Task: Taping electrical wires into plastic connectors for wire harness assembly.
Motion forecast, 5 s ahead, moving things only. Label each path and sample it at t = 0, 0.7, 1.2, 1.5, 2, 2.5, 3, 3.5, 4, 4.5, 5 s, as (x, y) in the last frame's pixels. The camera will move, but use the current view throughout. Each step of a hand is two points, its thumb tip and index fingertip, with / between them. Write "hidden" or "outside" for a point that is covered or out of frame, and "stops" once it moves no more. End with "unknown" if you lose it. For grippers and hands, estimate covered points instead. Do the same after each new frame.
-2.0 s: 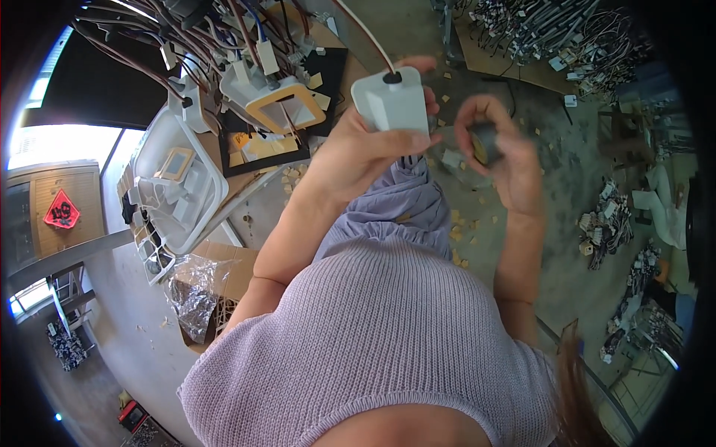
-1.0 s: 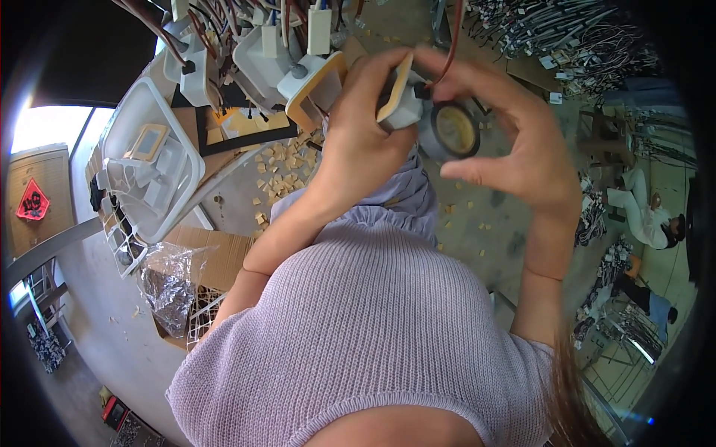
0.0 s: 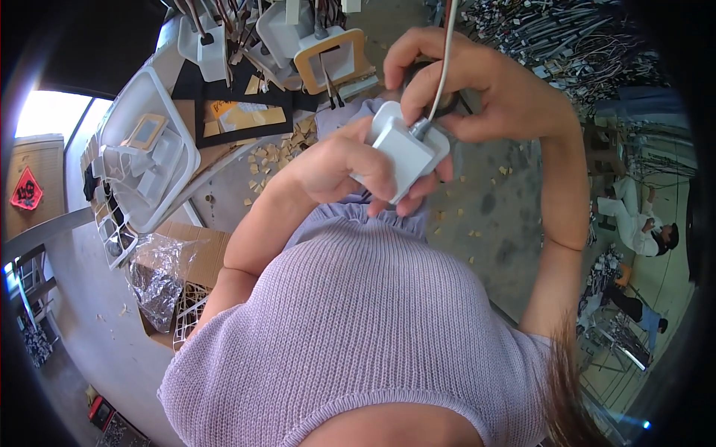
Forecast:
gray electrical tape roll: (431, 89) (408, 105) (446, 108) (423, 104) (378, 62) (437, 96) (425, 147) (405, 217) (554, 149) (328, 117) (386, 168)
white plastic housing with wires: (401, 151) (404, 189) (391, 121) (402, 159) (385, 111) (376, 99) (363, 178) (325, 254) (350, 95) (355, 24) (355, 24)
white plastic housing with wires: hidden hidden hidden hidden hidden hidden hidden hidden hidden (270, 104) (283, 97)
left hand: (379, 188)/(444, 176) (357, 192)/(456, 202) (400, 159)/(424, 130) (392, 88)/(443, 153) (417, 125)/(406, 110) (393, 100)/(400, 85) (385, 157)/(406, 161) (332, 266)/(349, 258) (310, 141)/(290, 84) (288, 104)/(243, 84) (274, 91)/(298, 67)
right hand: (447, 123)/(421, 120) (460, 174)/(393, 77) (480, 117)/(426, 104) (440, 155)/(411, 71) (483, 125)/(433, 87) (427, 127)/(422, 87) (388, 165)/(384, 127) (376, 267)/(383, 245) (619, 155)/(592, 167) (336, 64)/(309, 96) (353, 173)/(340, 153)

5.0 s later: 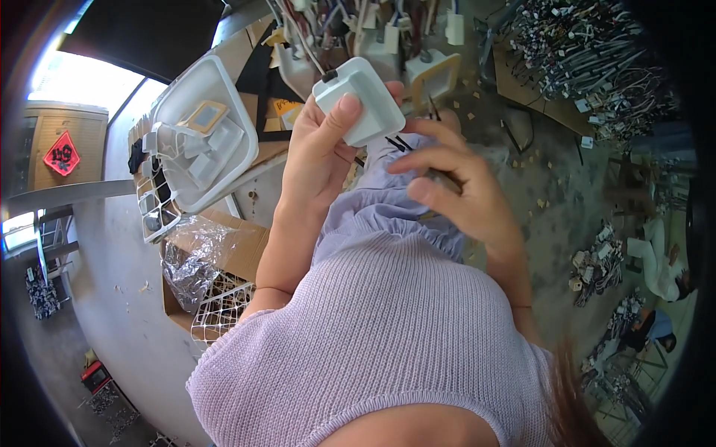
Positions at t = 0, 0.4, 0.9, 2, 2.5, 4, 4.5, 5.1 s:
gray electrical tape roll: (444, 181) (466, 158) (491, 130) (449, 160) (443, 136) (476, 113) (412, 99) (429, 126)
white plastic housing with wires: (359, 103) (379, 107) (407, 129) (425, 120) (438, 211) (421, 122) (428, 172) (413, 120)
left hand: (354, 96)/(373, 78) (377, 88)/(397, 71) (432, 165)/(433, 97) (427, 143)/(425, 82) (390, 230)/(471, 253) (428, 164)/(445, 140) (399, 177)/(476, 196) (433, 144)/(433, 114)
right hand: (414, 182)/(403, 162) (417, 176)/(396, 162) (482, 156)/(486, 102) (450, 198)/(442, 92) (470, 186)/(411, 133) (480, 131)/(448, 104) (479, 160)/(439, 72) (512, 97)/(449, 111)

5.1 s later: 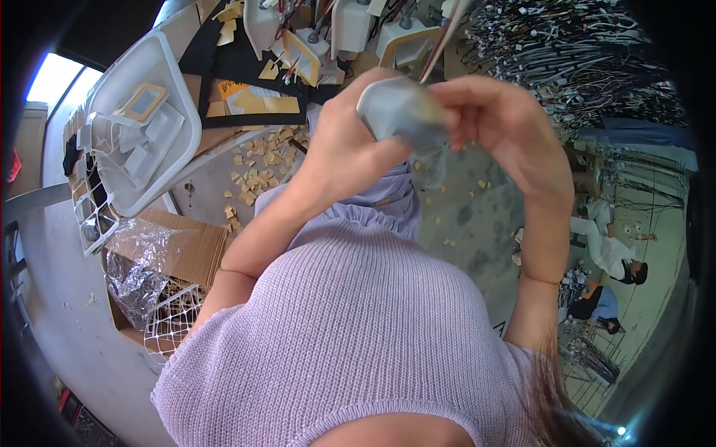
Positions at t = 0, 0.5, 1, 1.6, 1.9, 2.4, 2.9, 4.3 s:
gray electrical tape roll: (417, 118) (469, 110) (451, 112) (415, 106) (423, 133) (455, 155) (475, 207) hidden
white plastic housing with wires: (387, 108) (399, 149) (396, 169) (399, 162) (380, 143) (381, 180) (355, 222) hidden
left hand: (409, 135)/(408, 102) (423, 120)/(442, 158) (428, 132)/(445, 151) (424, 126)/(432, 132) (404, 117)/(413, 110) (411, 146)/(426, 148) (365, 236)/(375, 238) unknown
right hand: (525, 106)/(430, 102) (454, 143)/(442, 99) (442, 134)/(440, 64) (432, 98)/(436, 72) (443, 166)/(430, 104) (422, 164)/(429, 143) (481, 254)/(485, 241) (367, 33)/(363, 34)

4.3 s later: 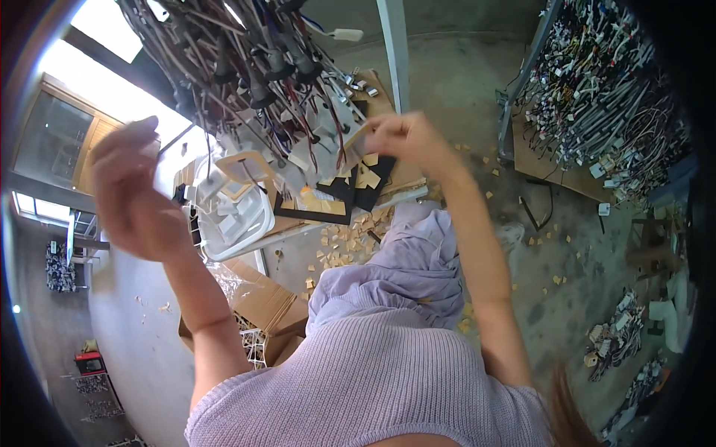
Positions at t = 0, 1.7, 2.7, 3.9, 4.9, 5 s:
gray electrical tape roll: hidden (417, 305) (470, 248) (465, 215) (420, 186) (419, 121)
white plastic housing with wires: hidden (382, 222) (387, 235) (383, 208) (422, 222) (421, 219)
left hand: (164, 163)/(168, 142) (393, 230)/(420, 176) (376, 249)/(429, 193) (402, 229)/(412, 178) (428, 247)/(442, 204) (427, 240)/(440, 197)
right hand: (377, 148)/(376, 149) (396, 304)/(399, 297) (457, 239)/(456, 239) (448, 234)/(471, 188) (416, 234)/(410, 134) (436, 157)/(425, 91)

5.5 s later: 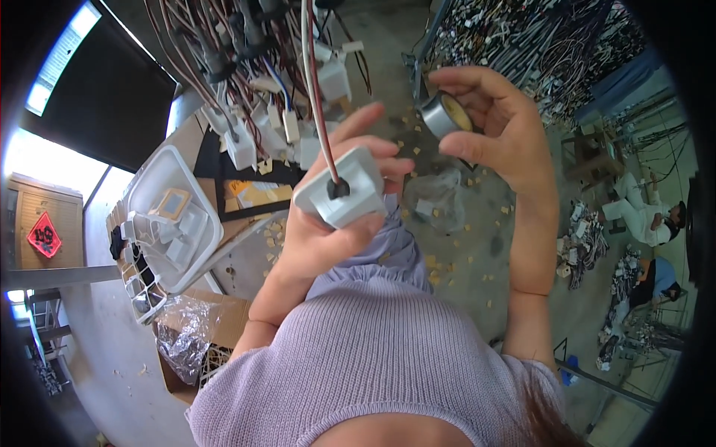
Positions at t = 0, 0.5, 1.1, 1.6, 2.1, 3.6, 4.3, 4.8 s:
gray electrical tape roll: (446, 117) (453, 176) (422, 182) (420, 187) (297, 179) (368, 161) (314, 176) (387, 186)
white plastic housing with wires: (341, 191) (359, 184) (371, 182) (375, 185) (346, 156) (366, 220) (360, 187) (355, 255)
left hand: (381, 222)/(387, 145) (360, 204)/(401, 147) (389, 202)/(384, 142) (391, 205)/(383, 142) (373, 192)/(370, 147) (370, 245)/(411, 226) (377, 207)/(383, 176) (327, 249)/(412, 269)
right hand: (443, 142)/(439, 80) (463, 203)/(437, 146) (409, 223)/(409, 152) (427, 223)/(385, 165) (368, 236)/(370, 112) (390, 181)/(374, 193) (424, 213)/(371, 182) (407, 238)/(368, 199)

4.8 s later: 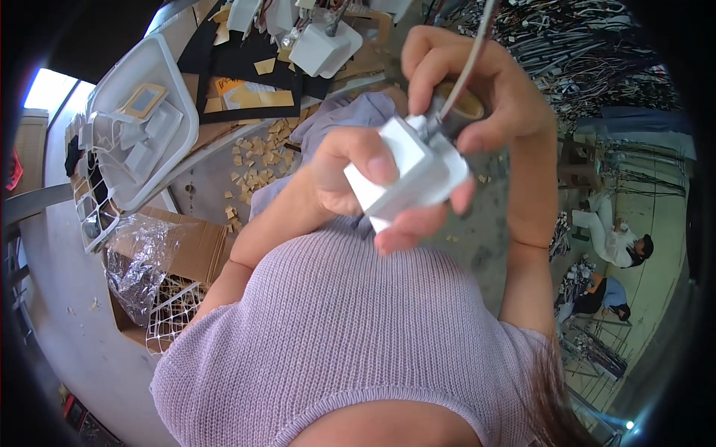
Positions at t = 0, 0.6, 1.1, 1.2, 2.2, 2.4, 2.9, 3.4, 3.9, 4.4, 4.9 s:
gray electrical tape roll: (459, 106) (433, 80) (439, 103) (448, 101) (404, 75) (425, 70) (412, 99) (420, 163) hidden hidden hidden
white plastic housing with wires: (407, 174) (409, 157) (401, 175) (399, 169) (382, 105) (399, 134) (393, 169) (309, 174) (202, 82) (368, 43) (368, 43)
left hand: (374, 158)/(467, 207) (381, 56)/(468, 151) (393, 91)/(459, 208) (395, 109)/(451, 215) (416, 100)/(402, 82) (433, 122)/(427, 119) (415, 124)/(441, 155) (321, 218)/(342, 158) (187, 86)/(198, 32) (265, 79)/(231, 46) (513, 153)/(465, 50)
right hand: (471, 170)/(425, 114) (466, 155)/(412, 37) (454, 157)/(395, 87) (457, 152)/(407, 94) (475, 109)/(447, 86) (423, 83)/(436, 44) (400, 107)/(407, 78) (393, 183)/(401, 170) (422, 25)/(420, 21) (413, 6)/(401, 4) (472, 146)/(487, 134)

